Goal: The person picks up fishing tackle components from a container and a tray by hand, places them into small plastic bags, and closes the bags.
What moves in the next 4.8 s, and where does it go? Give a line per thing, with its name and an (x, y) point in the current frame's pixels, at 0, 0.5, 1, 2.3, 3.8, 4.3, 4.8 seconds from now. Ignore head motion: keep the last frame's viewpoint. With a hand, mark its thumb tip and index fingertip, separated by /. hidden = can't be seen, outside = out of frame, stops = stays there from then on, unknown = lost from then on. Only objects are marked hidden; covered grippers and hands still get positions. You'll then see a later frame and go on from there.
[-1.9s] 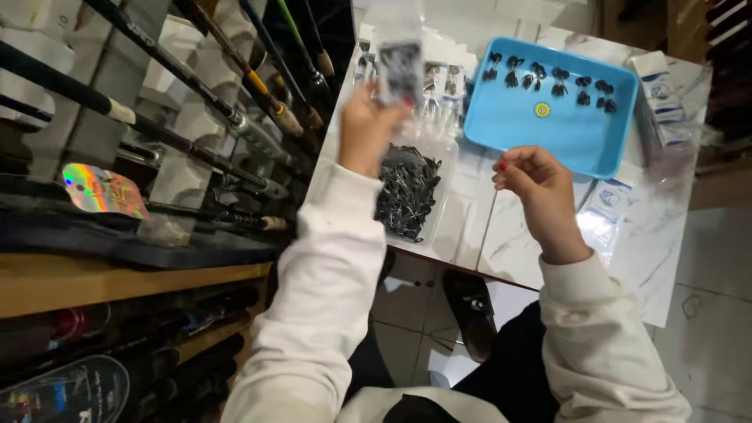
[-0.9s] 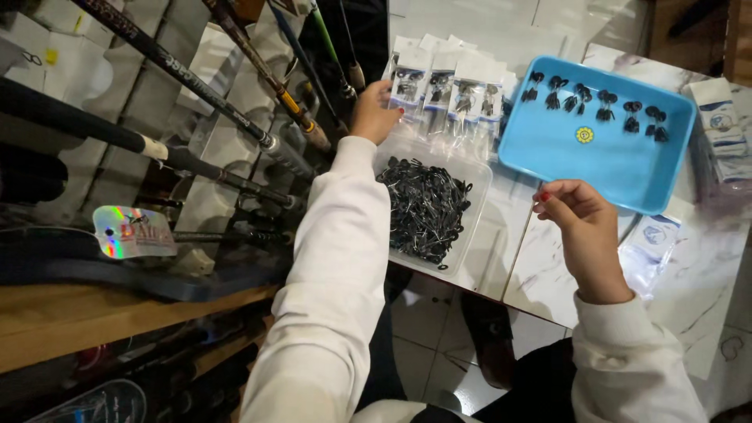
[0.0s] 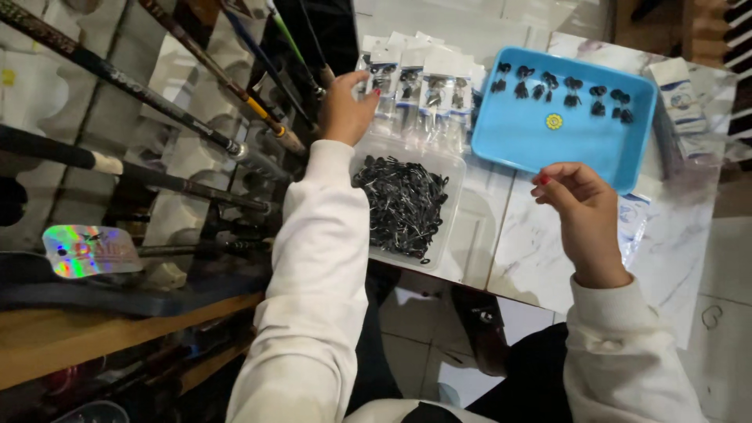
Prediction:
small clear bag with white and blue label: (631, 226) (617, 228) (621, 221) (449, 144) (513, 154) (475, 128) (468, 125)
left hand: (371, 91)/(368, 72) (414, 106)/(416, 80) (492, 180)/(505, 162) (472, 129)/(483, 124) (519, 194)/(525, 135) (472, 140)/(476, 117) (471, 125)/(477, 103)
right hand: (552, 178)/(552, 171) (609, 217)/(638, 222) (632, 226)/(650, 226) (509, 187)/(502, 191) (545, 173)/(539, 179) (616, 145)/(621, 130) (611, 125)/(615, 104)

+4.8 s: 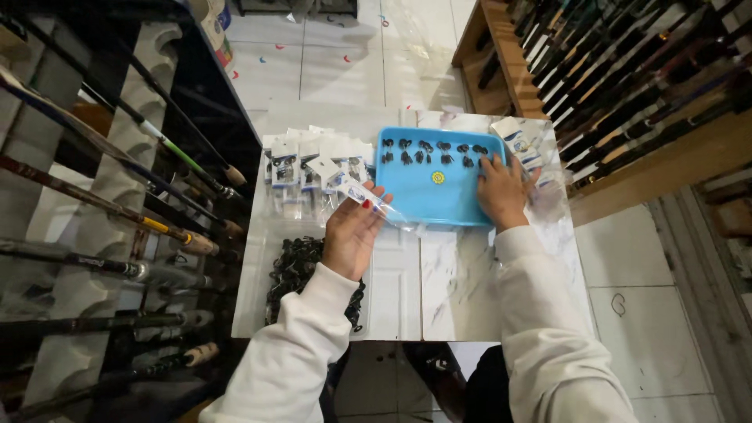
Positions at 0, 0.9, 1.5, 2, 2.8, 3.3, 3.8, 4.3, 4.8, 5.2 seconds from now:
small clear bag with white and blue label: (365, 199) (369, 196) (373, 198) (377, 201) (403, 210) (398, 210) (404, 211) (399, 209) (391, 207) (354, 191)
bunch of black rod guides: (482, 154) (449, 201) (451, 203) (449, 194) (440, 210) (444, 202) (425, 213) (419, 211) (426, 197) (421, 210)
left hand: (367, 198)/(370, 179) (374, 198)/(376, 182) (363, 194)/(371, 183) (378, 203)/(388, 190) (405, 218)/(406, 206) (411, 223)/(414, 209) (413, 229)/(415, 210) (408, 216)/(409, 199) (375, 198)/(381, 184) (364, 201)/(369, 179)
right hand: (483, 172)/(481, 157) (449, 204)/(450, 194) (455, 210)/(459, 208) (448, 200)/(447, 191) (446, 203)/(446, 200) (436, 209)/(433, 208) (429, 215)/(431, 214) (428, 213)/(430, 204) (453, 204)/(454, 197) (435, 217)/(434, 210)

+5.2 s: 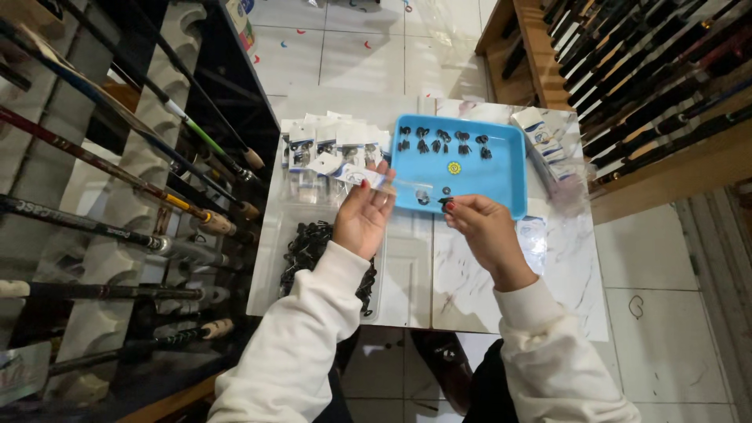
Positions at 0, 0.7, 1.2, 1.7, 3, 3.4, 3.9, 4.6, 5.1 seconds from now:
small clear bag with white and blue label: (367, 179) (397, 196) (392, 194) (397, 196) (374, 186) (372, 186) (381, 188) (390, 196) (402, 203)
bunch of black rod guides: (432, 200) (415, 203) (407, 196) (405, 196) (371, 184) (368, 184) (374, 186) (384, 192) (396, 200)
black ringed rod guide: (447, 192) (447, 192) (447, 192) (447, 192) (447, 192) (451, 206) (454, 179) (428, 213) (422, 213)
left hand: (376, 189)/(382, 167) (403, 212)/(409, 178) (396, 208)/(406, 176) (401, 212)/(410, 178) (380, 195)/(387, 168) (385, 197)/(386, 168) (394, 206)/(395, 171) (408, 219)/(407, 176) (418, 227)/(416, 184)
right hand: (447, 208)/(446, 201) (448, 206)/(444, 212) (448, 220)/(436, 203) (443, 222)/(435, 201) (474, 195)/(464, 180) (440, 209)/(450, 211) (460, 194)/(462, 187) (453, 213)/(458, 205) (440, 214)/(455, 215)

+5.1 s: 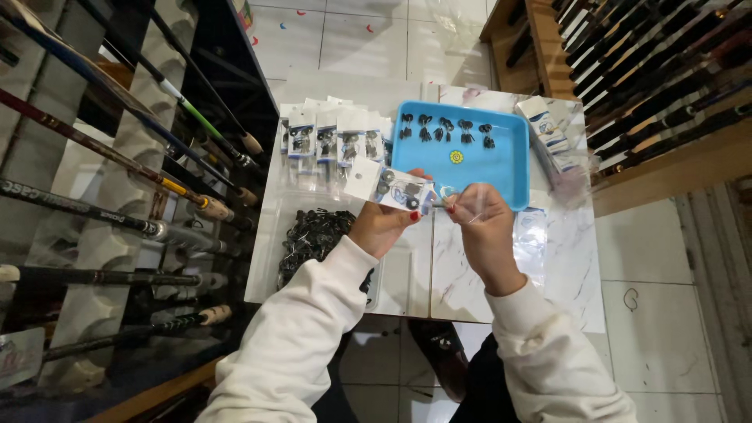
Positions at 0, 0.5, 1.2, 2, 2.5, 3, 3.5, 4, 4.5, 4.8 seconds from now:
small clear bag with white and blue label: (403, 192) (396, 187) (399, 189) (404, 192) (407, 195) (408, 166) (377, 149) (352, 155) stops
bunch of black rod guides: (397, 188) (390, 183) (392, 184) (399, 189) (402, 189) (405, 162) (377, 143) (351, 152) stops
black ringed rod guide: (428, 202) (412, 194) (408, 196) (405, 196) hidden hidden hidden hidden hidden hidden
left hand: (420, 217)/(418, 172) (414, 210)/(409, 166) (420, 212)/(413, 165) (426, 217)/(419, 169) (421, 208)/(425, 197) (406, 203)/(395, 173) (413, 248)/(413, 245) (404, 259)/(399, 250) (410, 263)/(399, 259) (411, 264)/(399, 258)
right hand: (442, 204)/(458, 205) (445, 218)/(438, 197) (444, 219)/(436, 195) (433, 226)/(425, 201) (452, 208)/(446, 194) (441, 188)/(437, 169) (388, 178)/(387, 154) (354, 179)/(353, 177) (344, 198)/(351, 188) (342, 204)/(347, 194)

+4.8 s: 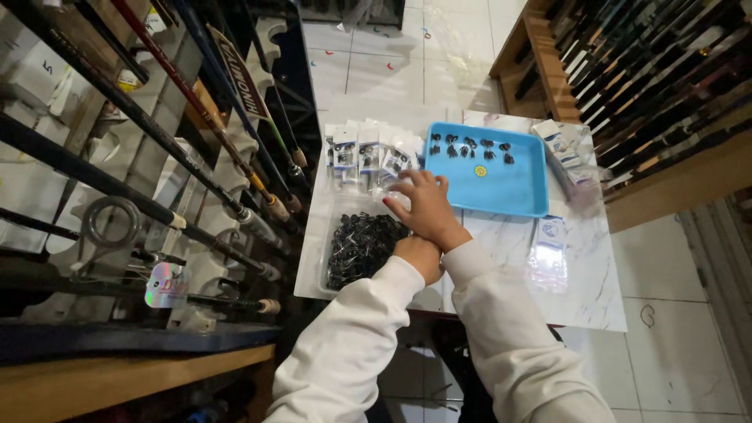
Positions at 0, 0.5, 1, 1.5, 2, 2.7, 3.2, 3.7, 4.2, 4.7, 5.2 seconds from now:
small clear bag with white and blue label: (549, 247) (549, 247) (544, 240) (551, 245) (459, 220) (395, 196) (398, 196) (423, 203) (442, 193) (412, 178) (412, 180)
bunch of black rod guides: (506, 153) (506, 153) (506, 153) (506, 153) (506, 153) (506, 153) (506, 153) (506, 153) (506, 153) (506, 153) (509, 181)
left hand: (444, 263)/(432, 259) (445, 266)/(433, 247) (446, 252)/(446, 232) (459, 249)/(462, 234) (434, 195)/(447, 204) (418, 198)/(422, 191) (413, 195)/(418, 186) (441, 200)/(444, 188) (436, 198)/(432, 171) (426, 197)/(424, 177) (409, 188)/(409, 172)
right hand: (385, 207)/(388, 199) (404, 211)/(406, 200) (547, 235)/(564, 241) (584, 236)/(596, 243) (448, 237)/(453, 232) (442, 235)/(438, 233) (451, 224)/(447, 227) (457, 221)/(455, 223) (495, 192)/(488, 198) (503, 183)/(511, 163) (497, 199)/(496, 198)

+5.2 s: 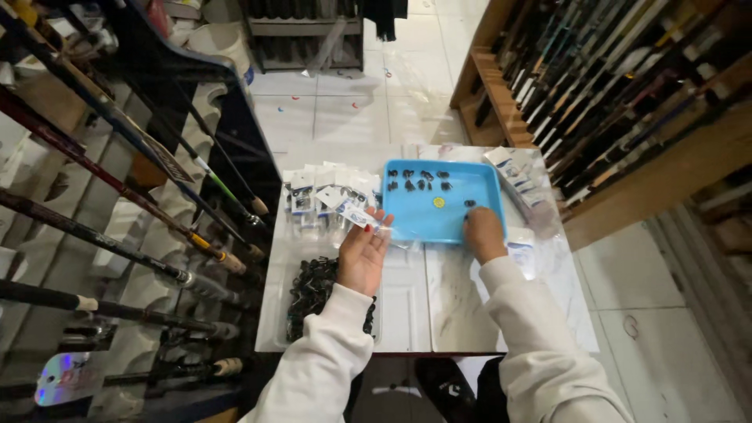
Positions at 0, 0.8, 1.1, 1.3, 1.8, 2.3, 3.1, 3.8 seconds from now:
small clear bag with white and blue label: (364, 220) (373, 224) (354, 217) (349, 215) (358, 218) (393, 229) (352, 217) (381, 233)
bunch of black rod guides: (469, 208) (469, 209) (427, 218) (415, 228) (422, 219) (413, 222) (419, 222) (404, 233)
left hand: (361, 228)/(363, 211) (364, 220)/(373, 205) (355, 213)/(364, 204) (356, 223)/(364, 206) (372, 230)/(390, 210) (403, 245)/(401, 224) (368, 230)/(369, 205) (401, 251)/(394, 216)
right hand: (461, 226)/(461, 224) (463, 223)/(468, 210) (441, 235)/(439, 223) (431, 247)/(427, 236) (442, 228)/(445, 220) (426, 235)/(430, 226) (439, 232)/(439, 225) (421, 240)/(421, 231)

